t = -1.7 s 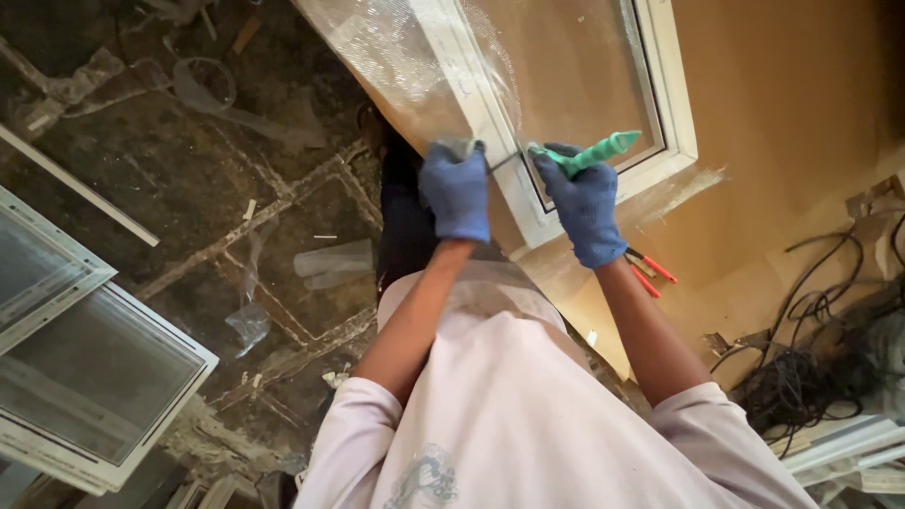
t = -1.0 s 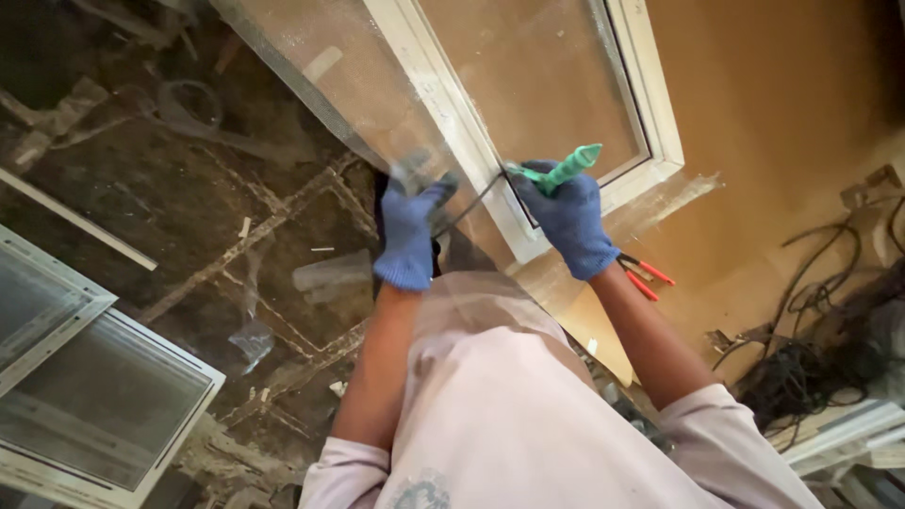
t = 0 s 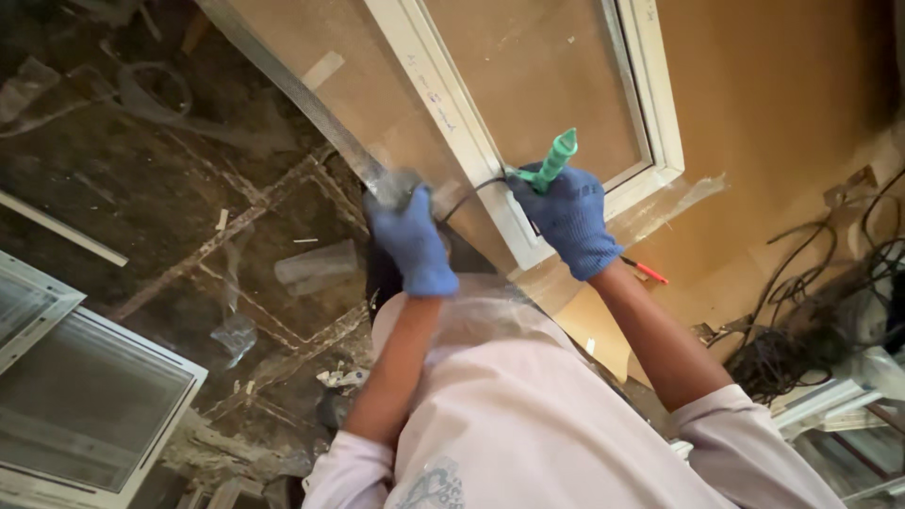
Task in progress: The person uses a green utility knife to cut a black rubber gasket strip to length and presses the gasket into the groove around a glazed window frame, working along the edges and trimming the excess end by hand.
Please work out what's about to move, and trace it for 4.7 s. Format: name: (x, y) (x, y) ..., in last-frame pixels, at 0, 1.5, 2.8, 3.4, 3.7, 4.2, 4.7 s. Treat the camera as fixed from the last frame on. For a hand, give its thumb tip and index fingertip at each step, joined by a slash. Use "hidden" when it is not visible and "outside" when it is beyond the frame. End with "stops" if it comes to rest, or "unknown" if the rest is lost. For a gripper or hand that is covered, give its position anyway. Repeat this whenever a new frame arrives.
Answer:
green hand tool: (552, 163) (538, 134) (486, 25) (537, 12) (554, 234) (535, 225) (526, 220)
black rubber gasket strip: (470, 194) (491, 181) (491, 181) (491, 181) (464, 191) (490, 178) (456, 72)
translucent mesh sheet: (460, 85) (480, 75) stops
left hand: (411, 189)/(384, 179) (496, 166)/(443, 95) (492, 160)/(427, 78) (484, 168)/(436, 116) (446, 208)/(464, 238) (452, 164)/(460, 154) (455, 45)/(444, 51)
right hand: (512, 182)/(519, 180) (492, 148)/(502, 143) (433, 38)/(450, 44) (463, 32)/(471, 36) (523, 224)/(531, 205) (511, 222)/(519, 211) (504, 213)/(514, 205)

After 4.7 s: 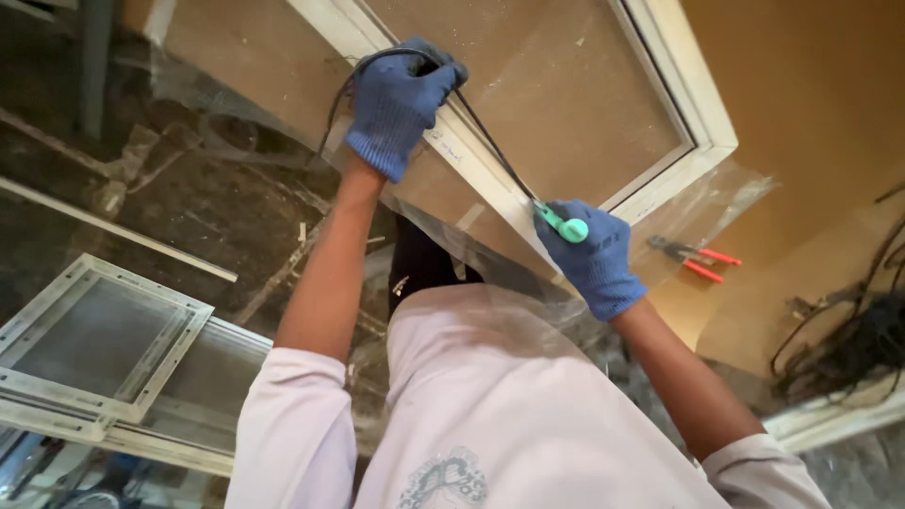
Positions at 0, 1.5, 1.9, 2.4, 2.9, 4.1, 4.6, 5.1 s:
green hand tool: (561, 223) (459, 80) (517, 171) (513, 136) (508, 68) (491, 126) (431, 59) (485, 126)
black rubber gasket strip: (461, 99) outside (384, 8) outside (395, 155) outside outside outside
translucent mesh sheet: (502, 92) (502, 92) (502, 92) (502, 92) (496, 52) stops
left hand: (458, 70)/(449, 76) outside/(396, 11) outside/(383, 11) outside (406, 215)/(402, 203) outside stops
right hand: (538, 219)/(548, 210) (430, 87)/(446, 91) (483, 153)/(498, 155) (469, 126)/(484, 127) (452, 85)/(466, 80) (452, 116)/(466, 107) (394, 60)/(408, 49) (443, 111)/(455, 103)

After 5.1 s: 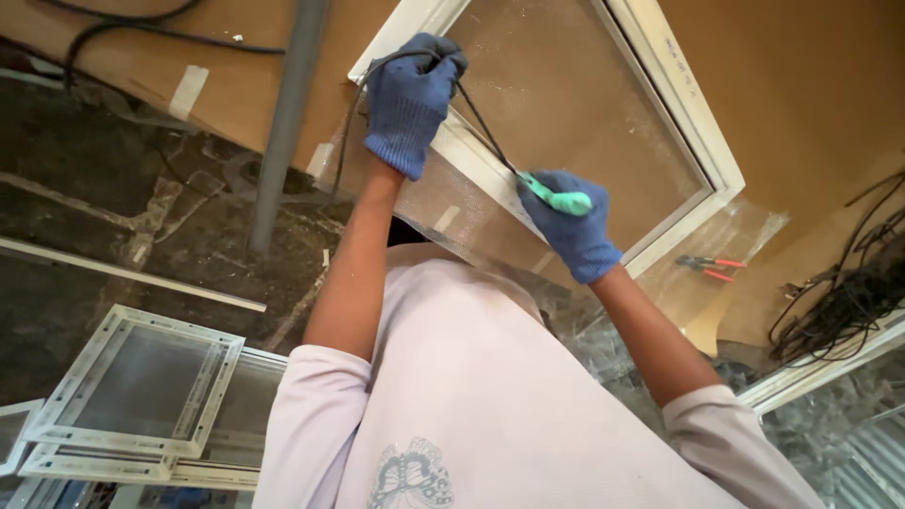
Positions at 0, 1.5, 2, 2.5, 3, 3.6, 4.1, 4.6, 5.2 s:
green hand tool: (557, 198) (524, 186) (515, 161) (512, 160) (528, 162) (556, 173) (535, 121) (490, 89) (564, 102)
black rubber gasket strip: (455, 78) (430, 80) (410, 65) (411, 65) (409, 61) (410, 63) (457, 197) (434, 97) (406, 147)
translucent mesh sheet: (544, 130) (544, 130) (544, 130) (544, 130) (544, 130) (544, 130) (529, 143) (548, 126) (548, 126)
left hand: (457, 58)/(456, 60) (429, 44)/(423, 33) (402, 20)/(396, 5) (401, 40)/(401, 20) (396, 46)/(394, 20) (401, 47)/(396, 17) (484, 243)/(465, 242) (464, 162)/(448, 163) (431, 187)/(432, 175)
right hand: (521, 187)/(530, 180) (497, 176)/(508, 167) (489, 162)/(501, 161) (482, 158)/(492, 152) (490, 162)/(500, 155) (502, 166)/(512, 155) (482, 141)/(489, 130) (447, 114)/(463, 110) (498, 117)/(503, 108)

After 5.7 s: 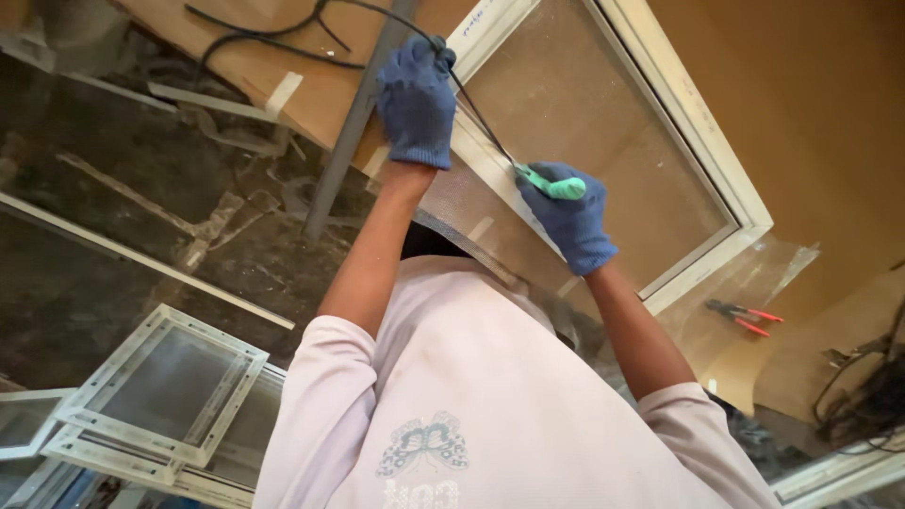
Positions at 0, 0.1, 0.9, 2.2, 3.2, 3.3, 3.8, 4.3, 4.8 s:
green hand tool: (554, 185) (551, 179) (512, 136) (508, 141) (747, 395) (753, 408) (590, 295) (576, 222) (555, 219)
black rubber gasket strip: (450, 71) (451, 70) (451, 76) (440, 67) (437, 121) (435, 123) (416, 82) stops
white window frame: (591, 134) (591, 134) (591, 134) (591, 134) (642, 179) (643, 178) (666, 179) stops
translucent mesh sheet: (580, 148) (580, 148) (580, 148) (580, 148) (644, 215) (647, 213) (655, 210) stops
left hand: (444, 42)/(440, 37) (445, 42)/(440, 41) (447, 71)/(446, 51) (440, 75)/(444, 56) (419, 102)/(423, 99) (420, 108)/(423, 106) (423, 140)/(399, 114) (531, 159)/(499, 147) (503, 156)/(478, 160)
right hand: (522, 181)/(529, 170) (517, 175)/(523, 165) (484, 139)/(494, 134) (479, 138)/(491, 136) (722, 353)/(737, 350) (727, 356)/(742, 354) (562, 260)/(567, 245) (537, 186)/(534, 193) (517, 182)/(519, 188)

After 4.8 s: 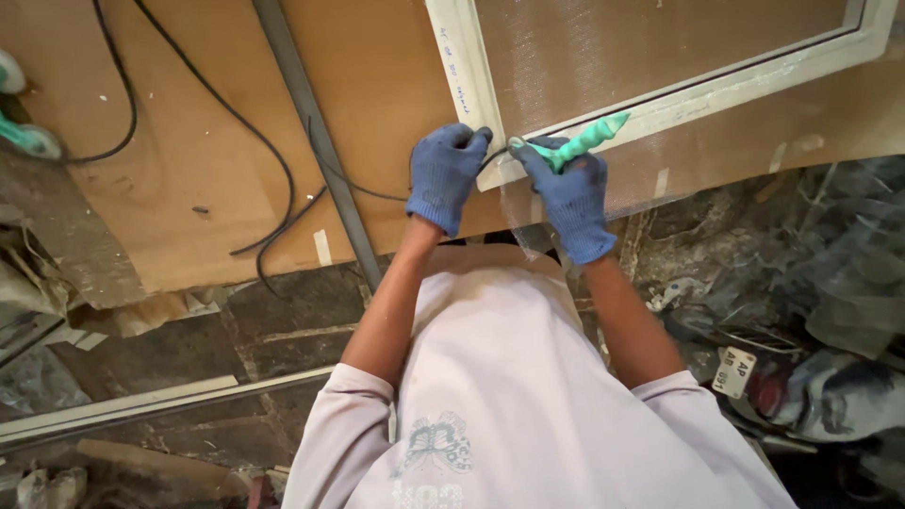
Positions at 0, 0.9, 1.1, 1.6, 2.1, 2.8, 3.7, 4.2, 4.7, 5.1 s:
green hand tool: (577, 144) (556, 127) (560, 108) (572, 133) (568, 140) (548, 69) (571, 166) (499, 169) (594, 152) (566, 139)
black rubber gasket strip: (379, 195) (379, 195) (379, 195) (379, 195) (379, 195) (379, 195) (379, 195) (411, 144) (579, 48) (509, 23)
left hand: (490, 130)/(474, 149) (476, 130)/(460, 123) (486, 141)/(470, 132) (479, 116)/(461, 120) (472, 122)/(456, 127) (475, 131)/(456, 133) (469, 171)/(458, 191) (436, 142)/(440, 138) (612, 27)/(606, 18) unknown
right hand: (515, 147)/(523, 145) (508, 140)/(521, 149) (507, 134)/(521, 144) (512, 129)/(518, 134) (507, 133)/(514, 134) (490, 80)/(500, 85) (538, 159)/(539, 138) (522, 150)/(523, 146) (546, 156)/(552, 137) (518, 147)/(523, 143)

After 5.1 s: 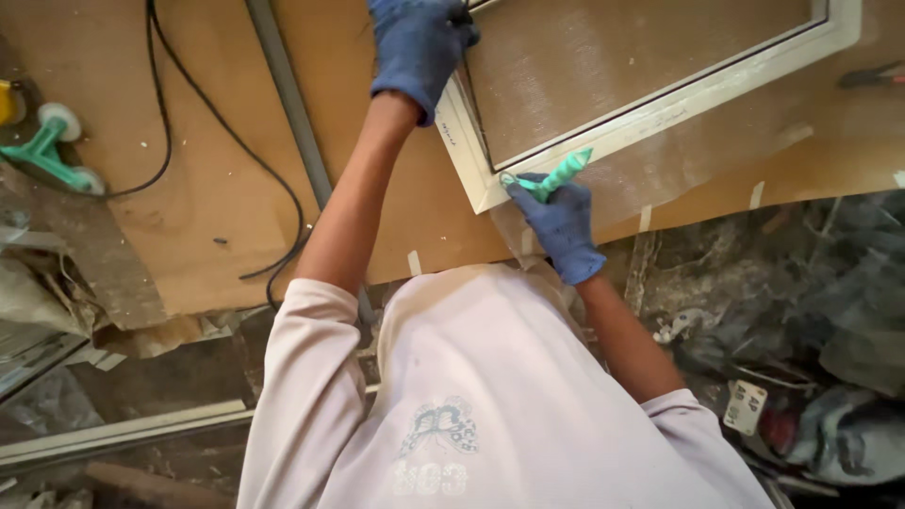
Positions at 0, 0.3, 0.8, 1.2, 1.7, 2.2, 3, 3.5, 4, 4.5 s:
green hand tool: (553, 177) (547, 186) (542, 180) (549, 186) (528, 177) (508, 114) (527, 170) (585, 245) (540, 267) (523, 246)
black rubber gasket strip: (492, 80) (459, 64) (468, 79) (466, 73) (453, 52) (434, 20) outside (443, 159) (496, 225) (501, 221)
white window frame: (636, 35) (636, 35) (636, 35) (636, 35) (636, 35) (636, 35) (638, 24) (626, 88) (618, 155) (622, 153)
translucent mesh sheet: (653, 64) (653, 64) (653, 64) (653, 64) (653, 64) (653, 64) (661, 55) (660, 104) (650, 176) (655, 177)
right hand: (508, 184)/(514, 180) (508, 187)/(518, 180) (503, 187)/(513, 187) (502, 183)/(513, 182) (495, 179)/(505, 189) (470, 113)/(479, 115) (495, 182)/(509, 187) (560, 249)/(568, 239) (526, 256)/(532, 243) (519, 249)/(523, 239)

